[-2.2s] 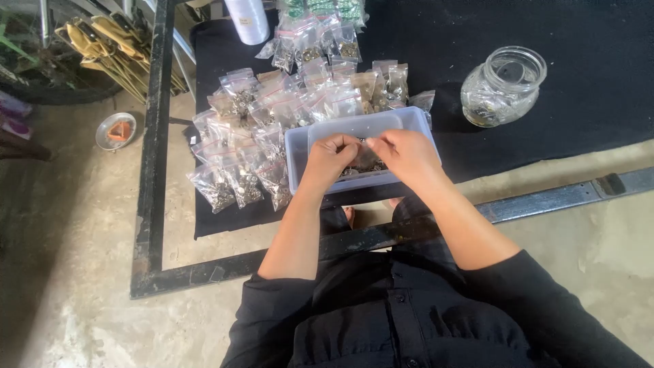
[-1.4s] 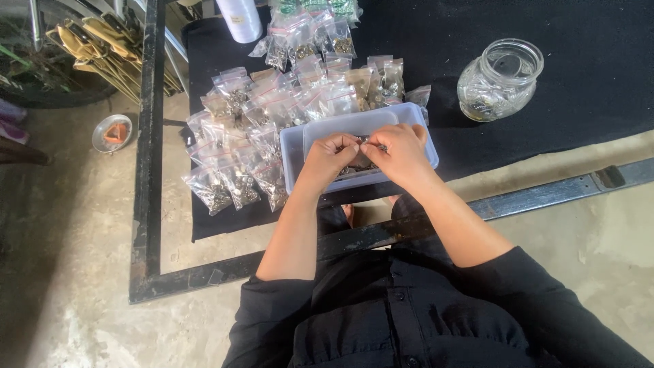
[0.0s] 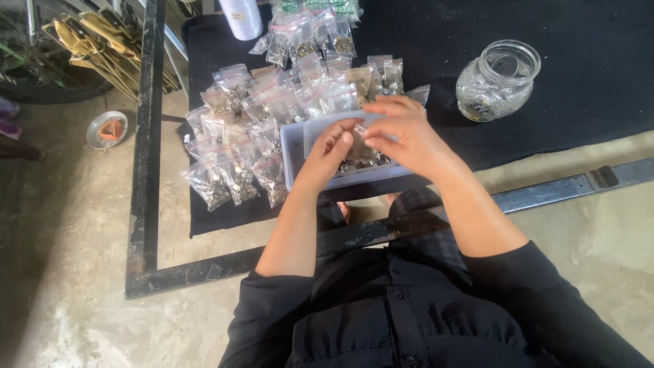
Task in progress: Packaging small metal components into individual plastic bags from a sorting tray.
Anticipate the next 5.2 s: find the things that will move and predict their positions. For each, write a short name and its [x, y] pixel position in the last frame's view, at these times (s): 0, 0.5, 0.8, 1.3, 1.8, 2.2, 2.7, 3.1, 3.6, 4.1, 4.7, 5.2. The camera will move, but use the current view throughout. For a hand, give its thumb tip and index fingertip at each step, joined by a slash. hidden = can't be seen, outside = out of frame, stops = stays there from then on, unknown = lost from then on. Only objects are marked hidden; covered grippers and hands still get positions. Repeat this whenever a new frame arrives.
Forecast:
small zip bag of brassy metal parts: [359, 146] [350, 153] [350, 146] [315, 124] [320, 124] [322, 126] [324, 125] [337, 128] [347, 139] [322, 129] stops
small dark metal piece: hidden hidden hidden hidden hidden hidden [362, 141] [365, 107] [351, 124] hidden hidden hidden
small metal piece: hidden hidden hidden hidden hidden hidden hidden hidden hidden hidden [345, 143] [362, 123]
left hand: [349, 129]/[362, 123] [342, 146]/[364, 150] [348, 140]/[361, 142] [303, 120]/[320, 111] [311, 122]/[323, 109] [314, 123]/[324, 109] [317, 124]/[327, 112] [332, 133]/[344, 118] [343, 143]/[355, 125] [312, 124]/[325, 109] stops
right hand: [367, 142]/[367, 142] [360, 143]/[352, 146] [353, 129]/[349, 133] [357, 149]/[351, 144] [360, 147]/[357, 141] [395, 145]/[391, 147] [366, 140]/[366, 140] [374, 113]/[372, 108] [363, 120]/[358, 117] [373, 145]/[364, 144] [350, 147]/[350, 143] [362, 118]/[357, 112]

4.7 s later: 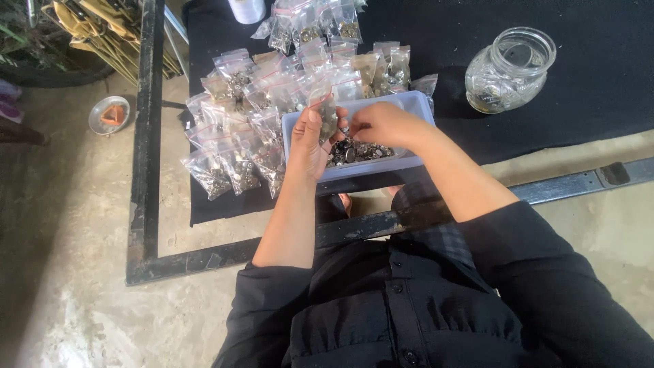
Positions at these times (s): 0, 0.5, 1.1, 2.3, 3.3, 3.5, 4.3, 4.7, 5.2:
small zip bag of brassy metal parts: [326, 118] [327, 118] [346, 128] [329, 124] [348, 130] [347, 131] [321, 120] stops
small metal piece: [348, 133] [366, 112] [363, 88] hidden hidden hidden hidden hidden hidden
left hand: [315, 111]/[328, 98] [318, 112]/[329, 99] [339, 130]/[356, 115] [316, 119]/[334, 101] [345, 132]/[357, 116] [344, 130]/[357, 115] [299, 110]/[331, 98] [302, 111]/[332, 98] [307, 111]/[335, 99]
right hand: [353, 137]/[354, 133] [367, 107]/[362, 100] [368, 84]/[365, 79] [370, 151]/[368, 148] [358, 106]/[354, 103] [352, 110]/[354, 113] [372, 156]/[370, 149] [363, 153]/[369, 154] [370, 130]/[366, 120]

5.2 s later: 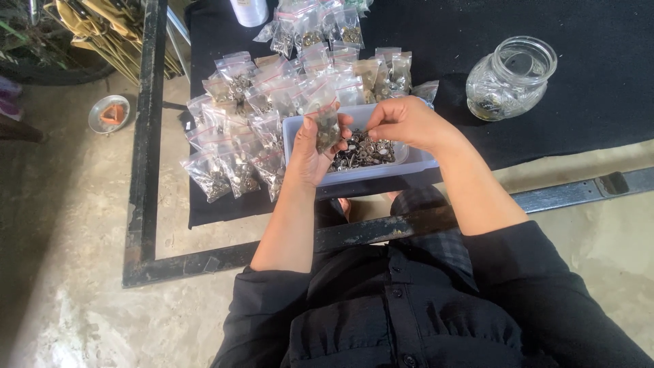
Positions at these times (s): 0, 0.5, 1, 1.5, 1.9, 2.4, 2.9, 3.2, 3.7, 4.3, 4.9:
small zip bag of brassy metal parts: [326, 127] [353, 130] [352, 134] [346, 143] [356, 133] [400, 48] [391, 83] [373, 86] stops
small brownish zip bag of metal parts: [401, 70] [401, 70] [401, 70] [401, 70] [401, 70] [401, 70] [401, 70] [401, 70] [401, 70] [401, 64] [427, 44]
small metal piece: [368, 137] [376, 109] [358, 119] hidden hidden hidden hidden hidden hidden hidden hidden
left hand: [308, 116]/[336, 105] [353, 137]/[360, 121] [357, 139]/[363, 123] [332, 134]/[367, 130] [375, 156]/[369, 146] [374, 158]/[379, 141] [382, 172]/[388, 156] [381, 169]/[387, 156] [383, 169]/[389, 157] [385, 167]/[392, 154] [384, 164]/[390, 151]
right hand: [371, 136]/[368, 126] [385, 110]/[377, 100] [363, 114]/[355, 117] [360, 128]/[359, 127] [361, 114]/[361, 117] [422, 37]/[421, 37] [406, 73]/[405, 74] [383, 90]/[385, 79] [425, 66]/[419, 63] [412, 58]/[411, 55] [441, 46]/[441, 38]

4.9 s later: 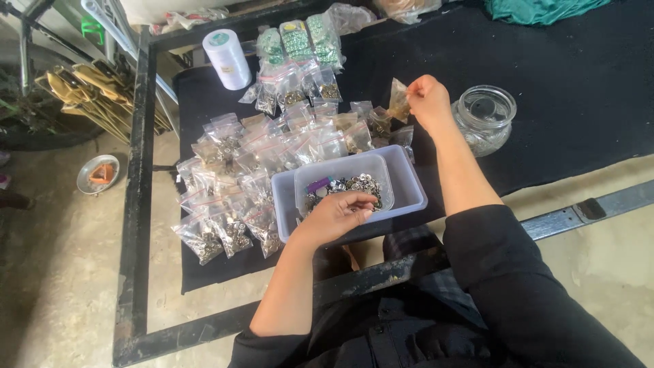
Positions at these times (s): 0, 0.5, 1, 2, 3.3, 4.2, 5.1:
small brownish zip bag of metal parts: [399, 101] [381, 124] [380, 130] stops
small zip bag of dark metal parts: [403, 137] [403, 137] [407, 144] [349, 197] [350, 206] [350, 210] [349, 212]
left hand: [373, 215]/[377, 201] [370, 210]/[372, 196] [370, 209]/[374, 195] [367, 213]/[354, 176] [366, 206]/[360, 190] [367, 214]/[360, 188] [362, 216]/[359, 199]
right hand: [412, 97]/[411, 91] [387, 119]/[384, 109] [410, 128]/[407, 121] [358, 159]/[357, 152] [360, 193]/[358, 181] [363, 198]/[351, 190] [359, 201]/[362, 205]

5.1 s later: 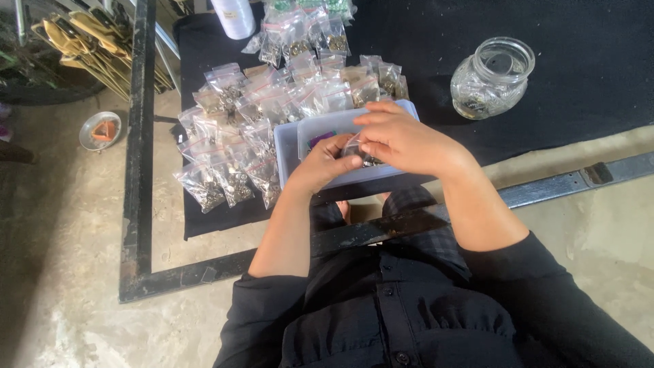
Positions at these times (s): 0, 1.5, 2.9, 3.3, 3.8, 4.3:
small zip bag of dark metal parts: [354, 149] [317, 123] [317, 124] [329, 131] [343, 139] [321, 132]
left hand: [366, 164]/[364, 148] [331, 124]/[326, 113] [330, 124]/[327, 116] [345, 131]/[338, 123] [360, 148]/[350, 135] [293, 114]/[320, 106]
right hand: [363, 147]/[366, 152] [354, 142]/[351, 138] [351, 154]/[348, 155] [366, 131]/[362, 126] [359, 128]/[353, 130] [360, 141]/[357, 142]

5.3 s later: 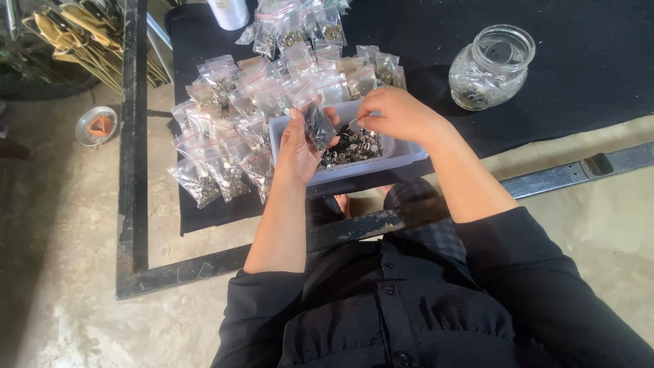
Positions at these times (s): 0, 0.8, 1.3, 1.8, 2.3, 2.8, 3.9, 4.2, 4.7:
small zip bag of dark metal parts: [318, 125] [319, 126] [324, 130] [338, 133] [341, 136] [321, 128] [324, 129] [332, 129] [346, 136]
small metal piece: hidden hidden hidden [365, 99] [345, 122] hidden hidden hidden hidden
small metal piece: hidden hidden hidden hidden hidden hidden [361, 122] [361, 107] [350, 123]
left hand: [294, 109]/[319, 103] [300, 110]/[321, 101] [309, 115]/[327, 105] [333, 128]/[346, 118] [344, 136]/[348, 129] [307, 118]/[323, 104] [312, 119]/[327, 105] [325, 125]/[337, 112] [342, 139]/[355, 129]
right hand: [361, 123]/[362, 124] [363, 132]/[361, 132] [391, 140]/[383, 141] [369, 100]/[371, 101] [349, 120]/[349, 122] [365, 133]/[364, 136] [365, 123]/[361, 123] [365, 109]/[364, 101] [354, 123]/[355, 123]

